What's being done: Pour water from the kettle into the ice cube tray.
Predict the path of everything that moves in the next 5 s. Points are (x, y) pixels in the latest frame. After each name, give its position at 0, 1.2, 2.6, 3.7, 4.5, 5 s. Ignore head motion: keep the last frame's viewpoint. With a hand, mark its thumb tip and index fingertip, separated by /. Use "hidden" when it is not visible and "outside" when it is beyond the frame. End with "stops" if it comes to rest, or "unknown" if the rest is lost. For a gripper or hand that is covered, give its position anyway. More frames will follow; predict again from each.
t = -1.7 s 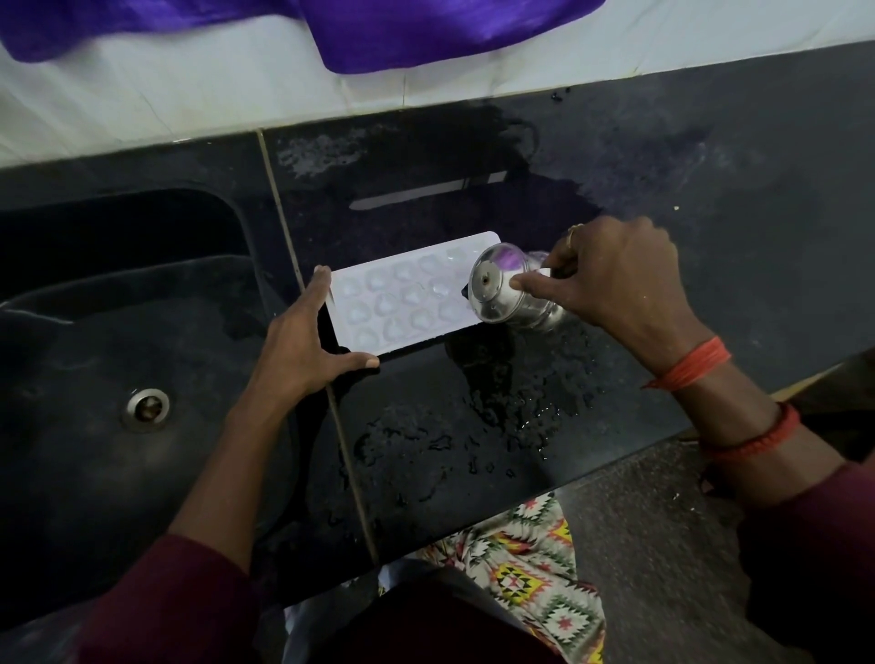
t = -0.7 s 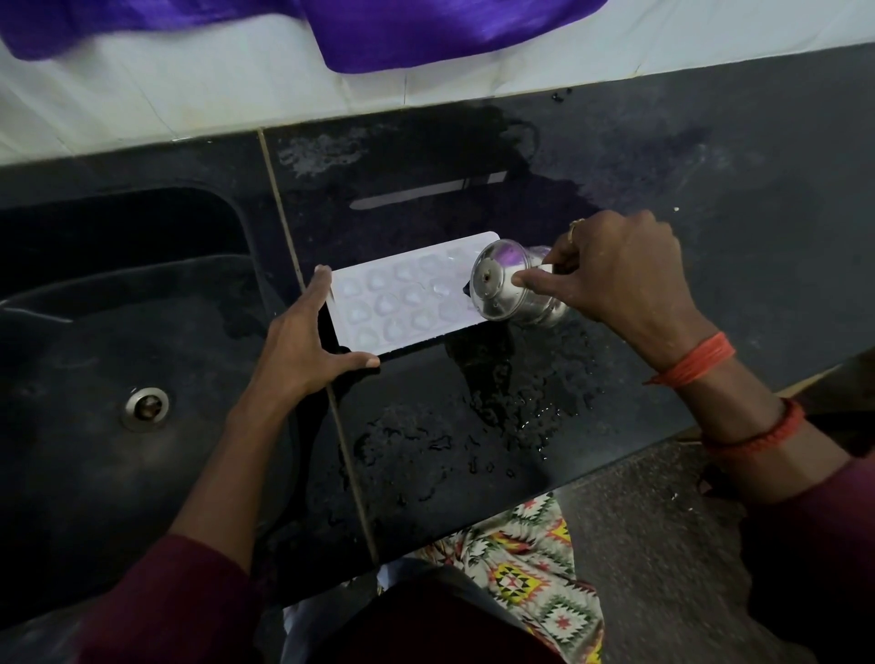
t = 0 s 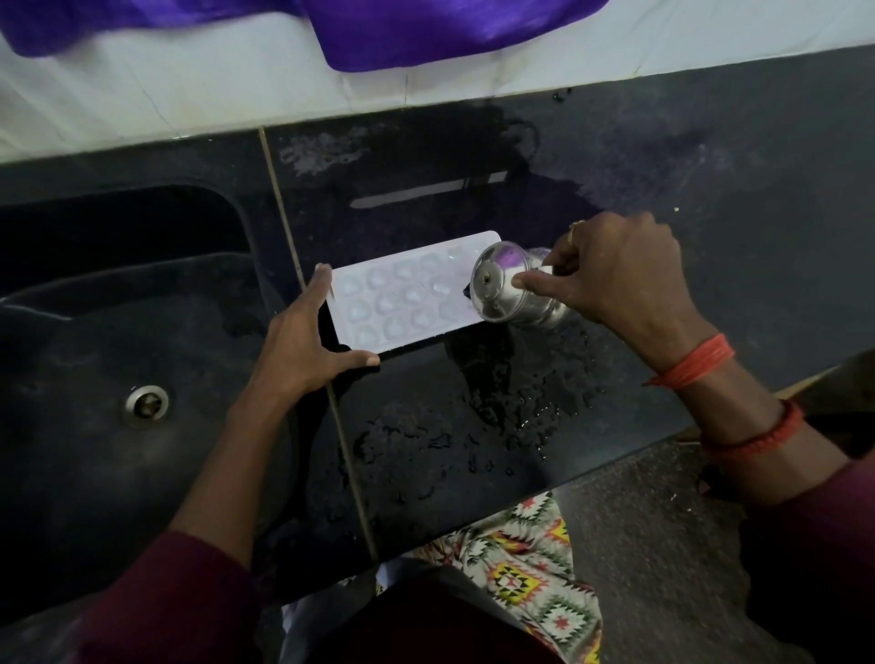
small steel kettle with lid: (520, 286) (479, 282) (476, 282) (478, 286) (469, 260) (469, 258)
right hand: (513, 272)/(547, 258) (475, 269)/(507, 256) (473, 270)/(501, 248) (477, 275)/(503, 254) (468, 240)/(498, 223) (465, 241)/(494, 221)

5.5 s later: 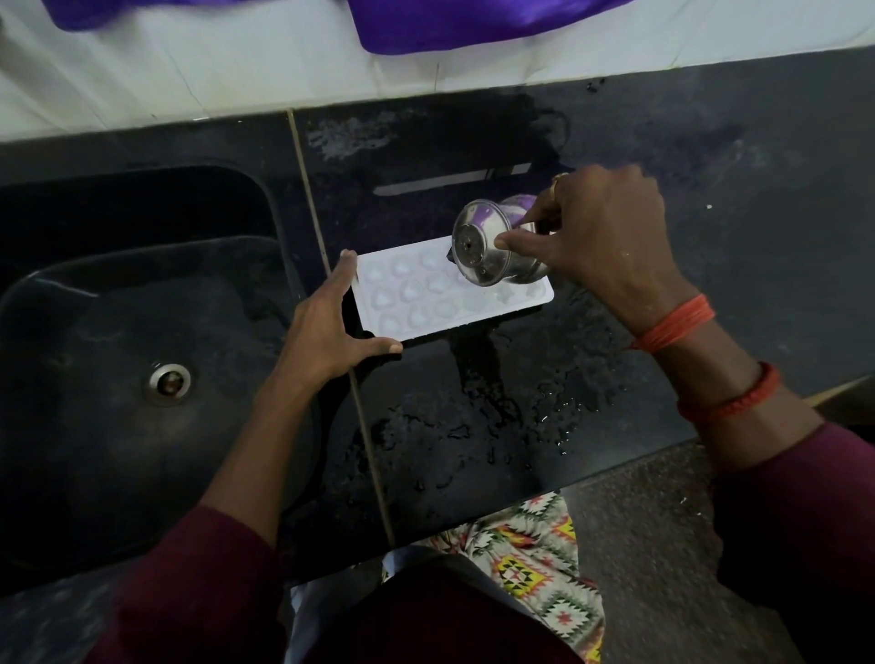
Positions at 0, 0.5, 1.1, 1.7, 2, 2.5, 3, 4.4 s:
small steel kettle with lid: (499, 241) (499, 236) (500, 236) (501, 240) (498, 235) (495, 223) (494, 212) (490, 209)
right hand: (495, 223)/(524, 204) (495, 218)/(525, 198) (494, 218)/(524, 198) (499, 218)/(529, 203) (497, 210)/(530, 197) (491, 204)/(523, 187) (490, 194)/(522, 178) (485, 194)/(519, 177)

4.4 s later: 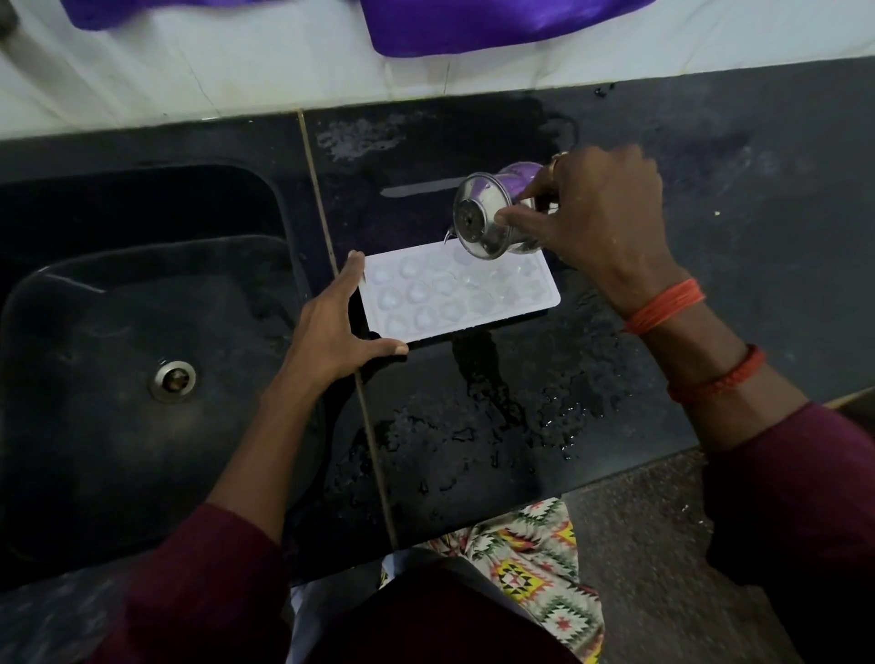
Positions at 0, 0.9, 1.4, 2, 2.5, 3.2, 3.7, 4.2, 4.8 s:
small steel kettle with lid: (499, 212) (489, 210) (475, 212) (470, 213) (467, 213) (466, 211) (469, 217) (473, 241) (473, 252)
right hand: (495, 197)/(529, 180) (493, 190)/(522, 175) (471, 197)/(501, 177) (463, 203)/(492, 181) (459, 201)/(490, 181) (456, 202)/(489, 181) (461, 201)/(493, 184) (468, 233)/(495, 213) (464, 255)/(488, 235)

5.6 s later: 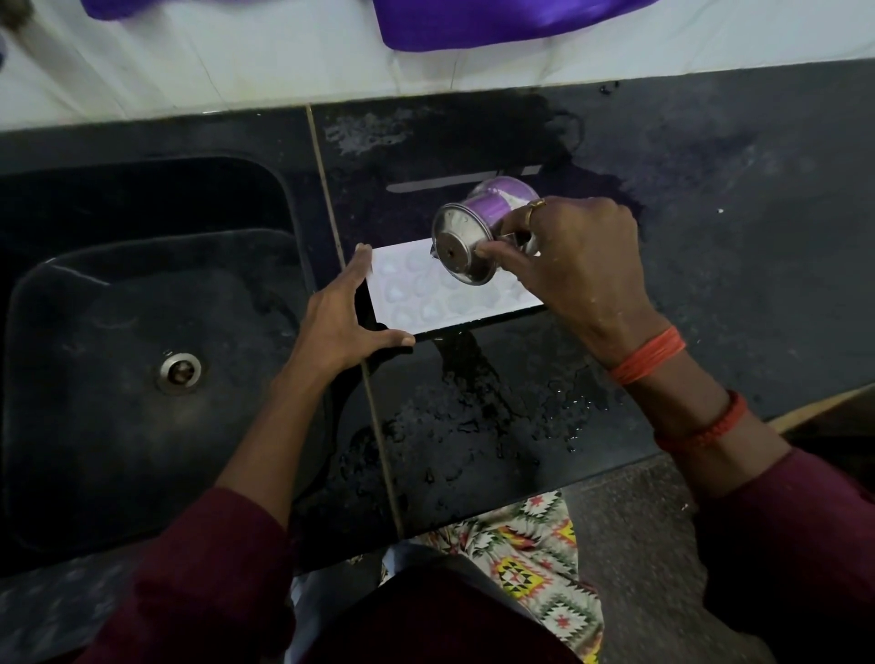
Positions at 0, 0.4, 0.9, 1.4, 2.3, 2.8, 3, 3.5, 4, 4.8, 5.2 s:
small steel kettle with lid: (483, 233) (484, 231) (485, 238) (490, 250) (491, 255) (489, 254) (487, 253) (485, 251) (471, 263) (455, 257) (455, 251)
right hand: (476, 234)/(507, 226) (475, 235)/(505, 224) (479, 235)/(504, 222) (483, 258)/(504, 242) (490, 267)/(505, 255) (488, 268)/(505, 257) (487, 267)/(503, 256) (485, 264)/(502, 253) (471, 266)/(492, 255) (456, 273)/(474, 268) (458, 269)/(475, 261)

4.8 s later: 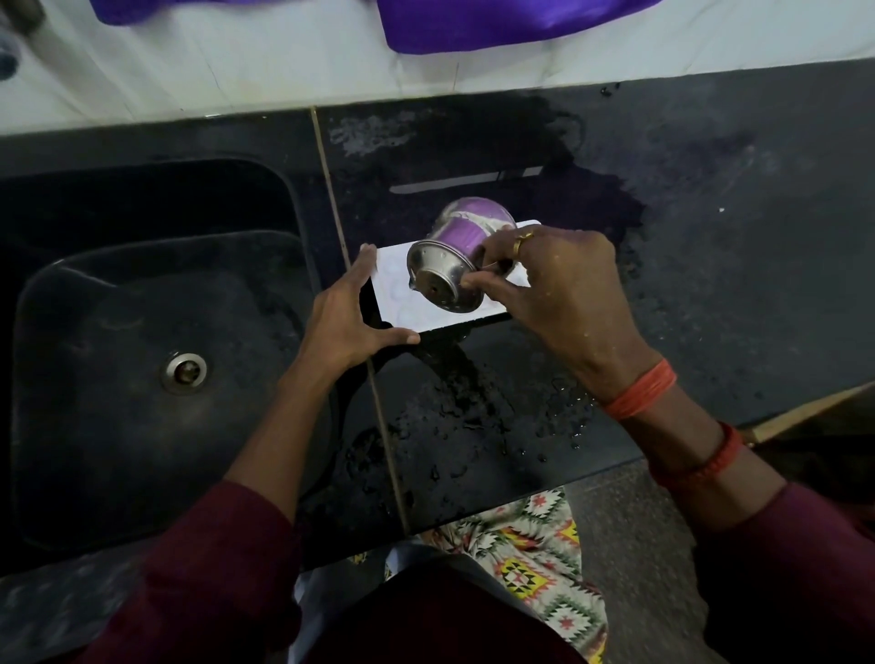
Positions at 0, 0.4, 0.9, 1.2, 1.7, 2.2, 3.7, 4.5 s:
small steel kettle with lid: (461, 255) (461, 249) (460, 247) (460, 245) (460, 244) (459, 256) (436, 224) (437, 222)
right hand: (463, 271)/(479, 266) (464, 266)/(480, 259) (463, 266)/(479, 257) (462, 266)/(478, 257) (465, 263)/(482, 250) (463, 256)/(480, 241) (441, 237)/(454, 227) (444, 239)/(456, 224)

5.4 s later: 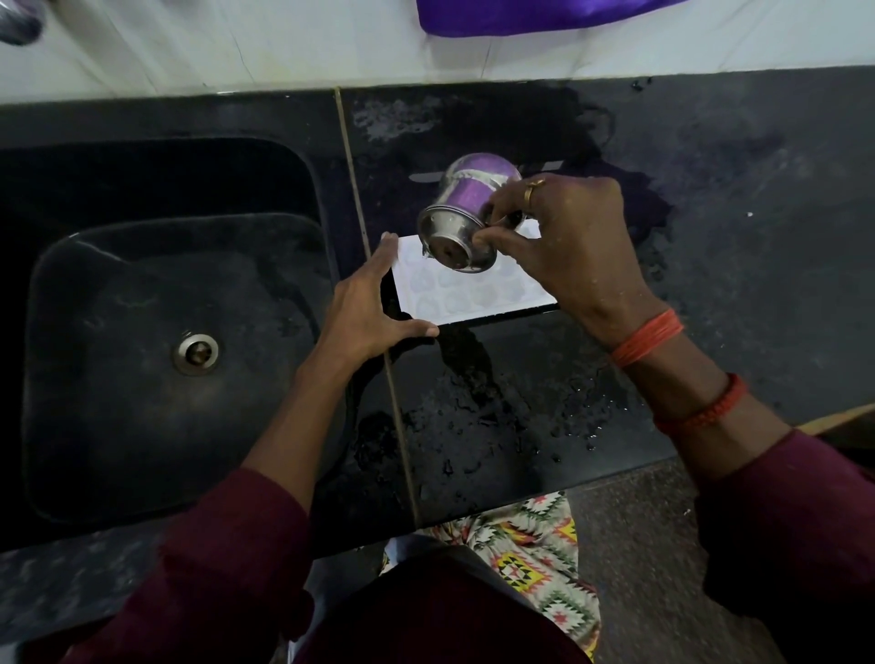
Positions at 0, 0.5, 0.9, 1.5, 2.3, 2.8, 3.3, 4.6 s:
small steel kettle with lid: (468, 212) (463, 191) (461, 175) (464, 165) (475, 163) (474, 175) (467, 178) (448, 137)
right hand: (474, 229)/(488, 216) (468, 195)/(484, 181) (469, 191)/(482, 177) (473, 191)/(487, 173) (482, 190)/(498, 172) (483, 196)/(496, 183) (474, 185)/(491, 173) (476, 139)/(474, 154)

